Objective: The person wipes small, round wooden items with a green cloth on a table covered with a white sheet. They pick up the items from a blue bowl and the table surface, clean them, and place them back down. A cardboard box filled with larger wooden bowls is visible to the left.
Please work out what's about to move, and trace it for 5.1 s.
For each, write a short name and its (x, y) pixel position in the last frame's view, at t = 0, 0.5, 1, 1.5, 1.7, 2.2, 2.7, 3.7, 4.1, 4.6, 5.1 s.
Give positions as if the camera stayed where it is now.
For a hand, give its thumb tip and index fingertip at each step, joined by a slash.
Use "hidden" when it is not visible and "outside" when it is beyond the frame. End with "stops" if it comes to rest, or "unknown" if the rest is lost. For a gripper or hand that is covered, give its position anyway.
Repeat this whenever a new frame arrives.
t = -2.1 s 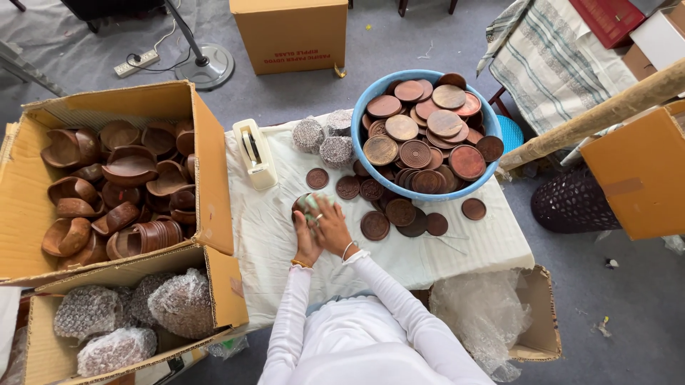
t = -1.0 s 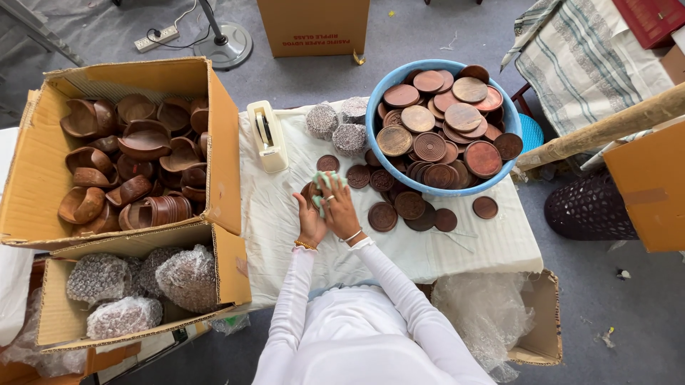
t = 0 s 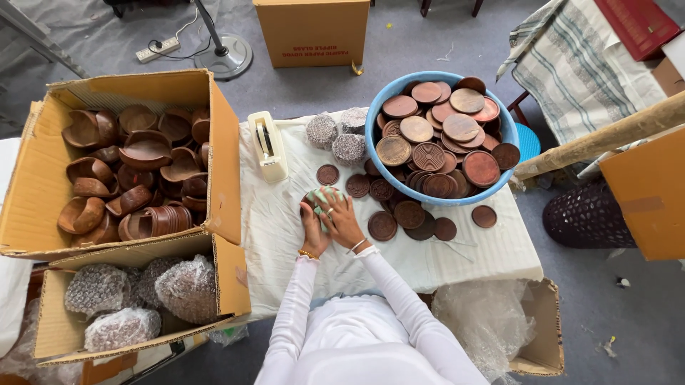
green cloth: (321, 203) (324, 204) (333, 195) (320, 202) (315, 207) (324, 202) (328, 194) (318, 203) (325, 197) (328, 197) (329, 203)
left hand: (299, 202)/(323, 187) (293, 201)/(311, 185) (301, 199)/(319, 182) (300, 199)/(321, 190) (286, 199)/(310, 184) (286, 200)/(318, 190) (294, 201)/(322, 185) (294, 202)/(315, 189) (302, 202)/(323, 189) (303, 200)/(321, 188) (330, 211)/(328, 199)
right hand: (321, 211)/(317, 191) (317, 215)/(327, 192) (326, 206)/(332, 184) (319, 218)/(313, 197) (320, 225)/(310, 207) (323, 220)/(315, 202) (326, 209)/(323, 187) (317, 220)/(310, 201) (321, 212)/(316, 192) (325, 210)/(323, 190) (334, 210)/(328, 193)

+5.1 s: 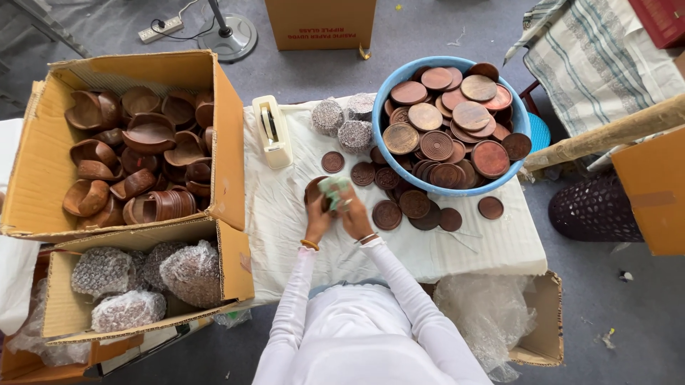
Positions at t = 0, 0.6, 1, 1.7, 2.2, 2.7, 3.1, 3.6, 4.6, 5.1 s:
green cloth: (334, 191) (349, 194) (325, 195) (349, 194) (339, 191) (329, 199) (331, 189) (312, 198) (330, 190) (315, 195)
brown wooden coaster: (327, 199) (335, 200) (322, 201) (334, 202) (328, 199) (319, 200) (323, 195) (322, 201) (337, 213) (313, 206)
left hand: (335, 200)/(333, 187) (338, 205)/(336, 193) (327, 215)/(327, 205) (338, 208)/(331, 197) (334, 208)/(331, 193) (318, 185)/(306, 173) (310, 188)/(330, 177) (308, 192)/(344, 183) (327, 196)/(348, 194) (296, 194)/(311, 185)
right hand: (339, 199)/(334, 182) (349, 190)/(346, 181) (326, 209)/(314, 193) (347, 197)/(348, 182) (338, 194)/(336, 178) (328, 211)/(331, 192) (327, 198)/(328, 175) (314, 203)/(310, 185) (329, 183)/(333, 186) (307, 212)/(310, 187)

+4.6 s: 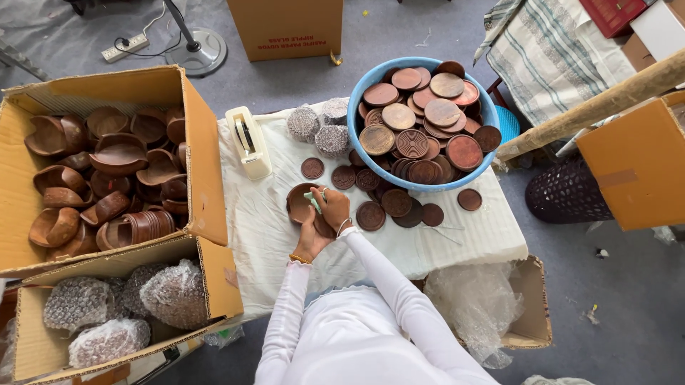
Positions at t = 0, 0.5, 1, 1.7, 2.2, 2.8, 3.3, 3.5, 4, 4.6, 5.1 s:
green cloth: (314, 199) (298, 206) (318, 197) (315, 197) (303, 204) (305, 207) (318, 202) (312, 214) (306, 205) (313, 208) (314, 210)
brown wooden coaster: (322, 221) (297, 217) (319, 217) (304, 209) (310, 219) (302, 213) (304, 208) (303, 194) (311, 227) (304, 192) (322, 229)
left hand: (311, 206)/(332, 201) (279, 207)/(294, 196) (303, 207)/(321, 203) (288, 203)/(303, 195) (294, 204)/(311, 201) (295, 211)/(306, 205) (313, 214)/(311, 204) (301, 198)/(297, 190) (313, 222)/(314, 212) (298, 188)/(297, 187) (322, 226)/(323, 226)
right hand: (311, 193)/(315, 196) (292, 224)/(293, 198) (320, 190)/(323, 194) (305, 202)/(319, 181) (304, 203)/(306, 193) (299, 218)/(295, 201) (315, 199)/(318, 198) (311, 208)/(322, 195) (306, 198)/(305, 200) (312, 198)/(317, 193) (312, 203)/(313, 198)

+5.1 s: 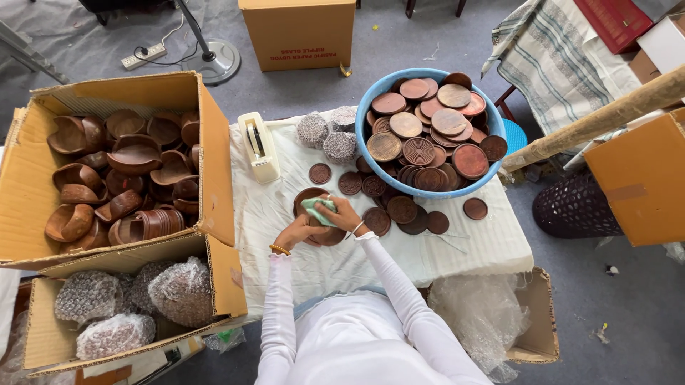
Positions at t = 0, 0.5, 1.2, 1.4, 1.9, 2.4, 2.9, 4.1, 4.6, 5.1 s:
green cloth: (318, 210) (328, 190) (312, 206) (314, 194) (328, 187) (317, 191) (295, 190) (298, 223) (300, 222) (319, 226)
brown wooden coaster: (325, 229) (314, 203) (319, 227) (315, 214) (310, 198) (302, 200) (299, 197) (289, 227) (294, 238) (321, 220)
left hand: (325, 226)/(326, 227) (319, 207)/(321, 203) (313, 212)/(318, 207) (310, 198)/(317, 200) (310, 195)/(311, 190) (295, 198)/(300, 192) (283, 188)/(305, 182) (288, 206)/(295, 209) (293, 217)/(308, 214) (310, 218)/(326, 214)
right hand: (317, 202)/(318, 198) (327, 187)/(324, 185) (313, 199)/(310, 196) (312, 192)/(305, 190) (327, 186)/(331, 178) (317, 194)/(324, 183) (299, 203)/(294, 182) (300, 235)/(293, 220) (303, 227)/(303, 216) (327, 228)/(323, 216)

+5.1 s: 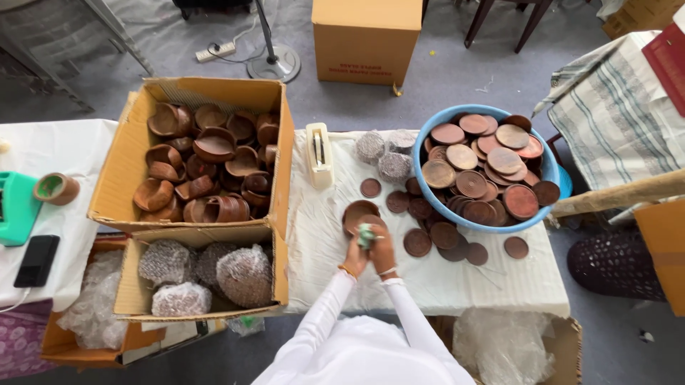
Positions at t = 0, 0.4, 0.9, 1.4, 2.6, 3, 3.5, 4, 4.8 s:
green cloth: (366, 235) (357, 222) (356, 209) (352, 250) (381, 256) (432, 215) (439, 160) (429, 184) (362, 198)
brown wooden coaster: (371, 230) (361, 227) (363, 214) (348, 205) (359, 212) (371, 209) (371, 209) (371, 209) hidden
tan wooden coaster: (439, 173) (439, 173) (439, 173) (439, 173) (439, 173) (439, 173) (438, 157) (426, 159) (366, 208)
left hand: (354, 226)/(370, 225) (346, 226)/(357, 220) (339, 218)/(353, 206) (335, 208)/(336, 205) (362, 235)/(359, 214) (358, 245)/(360, 217) (370, 239)/(365, 210) (376, 206)/(360, 191) (359, 205)/(358, 196)
right hand: (372, 239)/(371, 227) (363, 226)/(360, 209) (358, 214)/(363, 194) (355, 251)/(353, 239) (382, 256)/(383, 250) (434, 220)/(431, 205) (441, 168)/(437, 160) (438, 162)/(444, 158) (362, 205)/(356, 193)

